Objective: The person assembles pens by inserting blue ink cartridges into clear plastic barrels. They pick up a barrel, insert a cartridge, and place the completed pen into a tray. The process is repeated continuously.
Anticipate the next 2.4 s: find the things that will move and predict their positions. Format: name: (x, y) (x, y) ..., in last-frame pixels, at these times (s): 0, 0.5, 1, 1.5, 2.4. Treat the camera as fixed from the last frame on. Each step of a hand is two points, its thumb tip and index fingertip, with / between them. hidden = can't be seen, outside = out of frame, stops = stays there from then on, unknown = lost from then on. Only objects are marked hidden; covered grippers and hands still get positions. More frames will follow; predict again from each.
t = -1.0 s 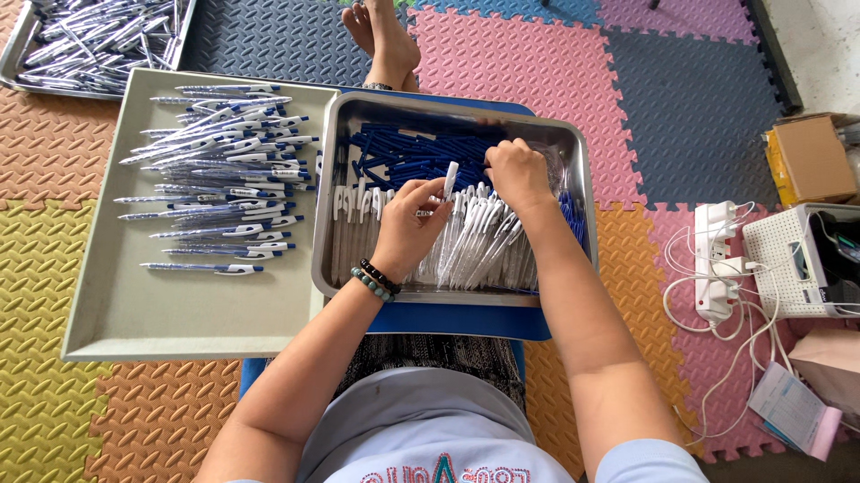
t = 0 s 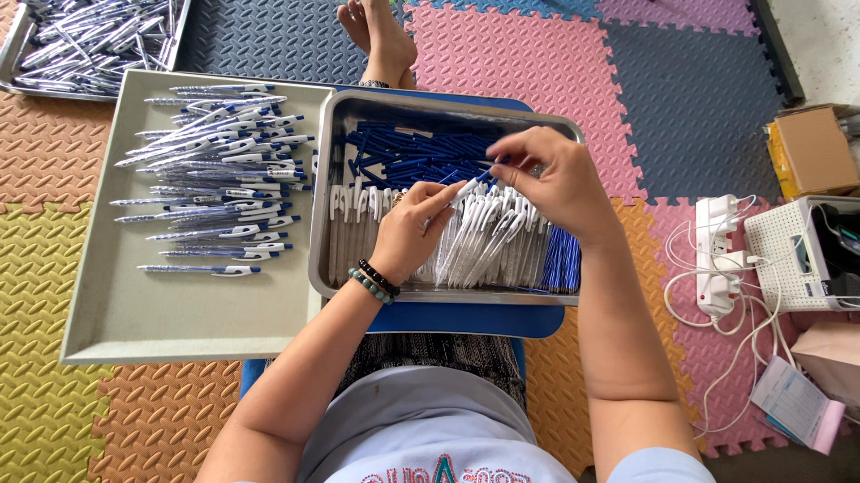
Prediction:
blue pen cartridge: (488, 173) (482, 159) (482, 163) (481, 166) (458, 175)
right hand: (487, 172)/(490, 153) (490, 148)/(488, 135) (485, 150)/(493, 137) (485, 153)/(494, 140) (458, 162)/(454, 150)

